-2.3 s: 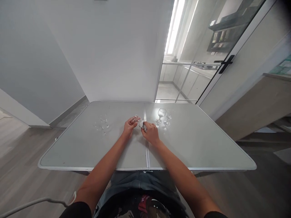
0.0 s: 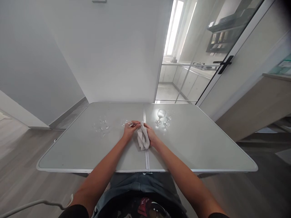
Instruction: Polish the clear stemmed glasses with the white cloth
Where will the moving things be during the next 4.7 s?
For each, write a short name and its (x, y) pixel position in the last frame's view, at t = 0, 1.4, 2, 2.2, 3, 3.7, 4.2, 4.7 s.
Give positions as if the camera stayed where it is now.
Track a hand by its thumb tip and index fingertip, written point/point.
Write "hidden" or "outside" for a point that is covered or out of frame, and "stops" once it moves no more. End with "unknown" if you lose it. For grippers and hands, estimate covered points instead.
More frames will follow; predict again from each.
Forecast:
white cloth: (143, 137) (143, 137) (143, 136) (142, 139) (144, 135) (145, 129) (145, 128) (167, 127)
clear stemmed glass: (130, 124) (128, 124) (128, 123) (128, 123) (128, 122) (136, 124) (139, 126) (166, 123)
left hand: (140, 125)/(138, 125) (139, 126)/(138, 126) (140, 126)/(138, 125) (139, 125)/(138, 125) (139, 123)/(138, 124) (142, 126)/(141, 126) (144, 128)/(145, 128) (145, 129)/(147, 124)
right hand: (141, 126)/(142, 128) (142, 126)/(141, 126) (143, 125)/(141, 126) (140, 128)/(138, 128) (148, 123)/(146, 126) (141, 129)/(140, 126) (142, 128)/(142, 129) (164, 123)/(162, 121)

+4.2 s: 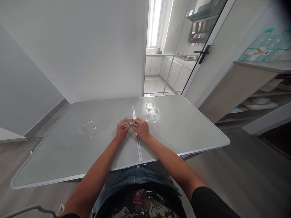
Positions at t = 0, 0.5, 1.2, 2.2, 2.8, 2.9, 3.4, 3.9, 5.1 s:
white cloth: (135, 124) (156, 120) (166, 121) hidden (166, 122) (166, 122) (164, 121) (164, 120) (153, 123)
clear stemmed glass: (129, 122) (153, 116) (162, 111) stops
clear stemmed glass: (84, 130) (84, 130) (84, 130) (84, 130) (84, 130) (84, 132) (89, 128) (125, 120) (130, 123)
left hand: (133, 123)/(134, 123) (135, 124)/(136, 119) (137, 126)/(140, 127) (117, 125)/(120, 129) (93, 132)/(82, 133) (92, 131)/(83, 132) (98, 127)/(89, 124) (128, 121)/(124, 114) (132, 125)/(130, 120)
right hand: (132, 124)/(132, 125) (152, 115)/(150, 114) (164, 114)/(164, 114) unknown

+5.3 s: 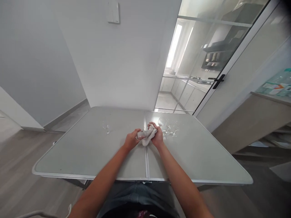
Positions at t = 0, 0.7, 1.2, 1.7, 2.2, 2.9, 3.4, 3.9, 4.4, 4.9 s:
white cloth: (149, 135) (142, 137) (143, 128) (141, 133) (141, 133) (147, 131) (144, 133) (144, 131) (144, 130) (144, 133)
left hand: (142, 136)/(140, 131) (135, 130)/(133, 128) (131, 134)/(136, 130) (131, 135)/(136, 133) (135, 138)/(138, 131) (141, 138)/(141, 129) (142, 138)/(141, 129) (142, 137)/(140, 129) (141, 137)/(140, 129) (140, 139)/(140, 131)
right hand: (155, 127)/(152, 123) (143, 133)/(142, 133) (144, 134)/(144, 133) (143, 133)/(144, 135) (139, 139)/(140, 127) (143, 132)/(145, 126) (147, 130)/(144, 127) stops

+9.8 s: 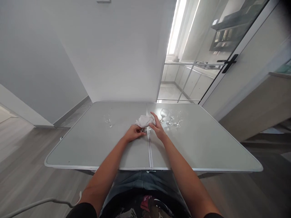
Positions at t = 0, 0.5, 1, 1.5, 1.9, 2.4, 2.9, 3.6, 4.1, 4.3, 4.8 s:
white cloth: (148, 120) (144, 120) (148, 113) (146, 122) (147, 124) (143, 117) (148, 125) (144, 120) (147, 125) (148, 126) (145, 126)
clear stemmed glass: (143, 128) (144, 126) (142, 122) (144, 127) (145, 124) (142, 123) (147, 127) (143, 125) (147, 128) (148, 128) (142, 121)
left hand: (146, 134)/(142, 135) (145, 130)/(144, 126) (140, 122)/(142, 125) (144, 131)/(144, 128) (142, 125)/(139, 123) (141, 123)/(138, 127) (145, 130)/(141, 133) (140, 123)/(138, 126) (145, 132)/(142, 135) (145, 130)/(141, 133) (142, 123)/(139, 127)

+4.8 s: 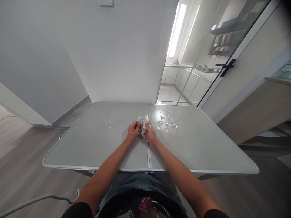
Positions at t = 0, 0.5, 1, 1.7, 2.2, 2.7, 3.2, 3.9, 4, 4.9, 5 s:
white cloth: (144, 127) (144, 132) (141, 134) (141, 135) (145, 132) (143, 137) (139, 132) (140, 132) (140, 132) (145, 140) (145, 139)
clear stemmed glass: (141, 122) (141, 121) (132, 125) (129, 127) (134, 125) stops
left hand: (141, 124)/(138, 128) (140, 123)/(140, 128) (124, 118)/(133, 120) (124, 118)/(128, 121) (136, 121)/(136, 122) stops
right hand: (146, 122)/(145, 121) (143, 124)/(143, 123) (139, 131)/(138, 128) (138, 131)/(138, 129) (143, 127)/(142, 125) (139, 131)/(140, 134) (136, 137)/(138, 137) (137, 133)/(137, 129) (137, 132)/(138, 131) (139, 129)/(140, 133) (140, 129)/(140, 132)

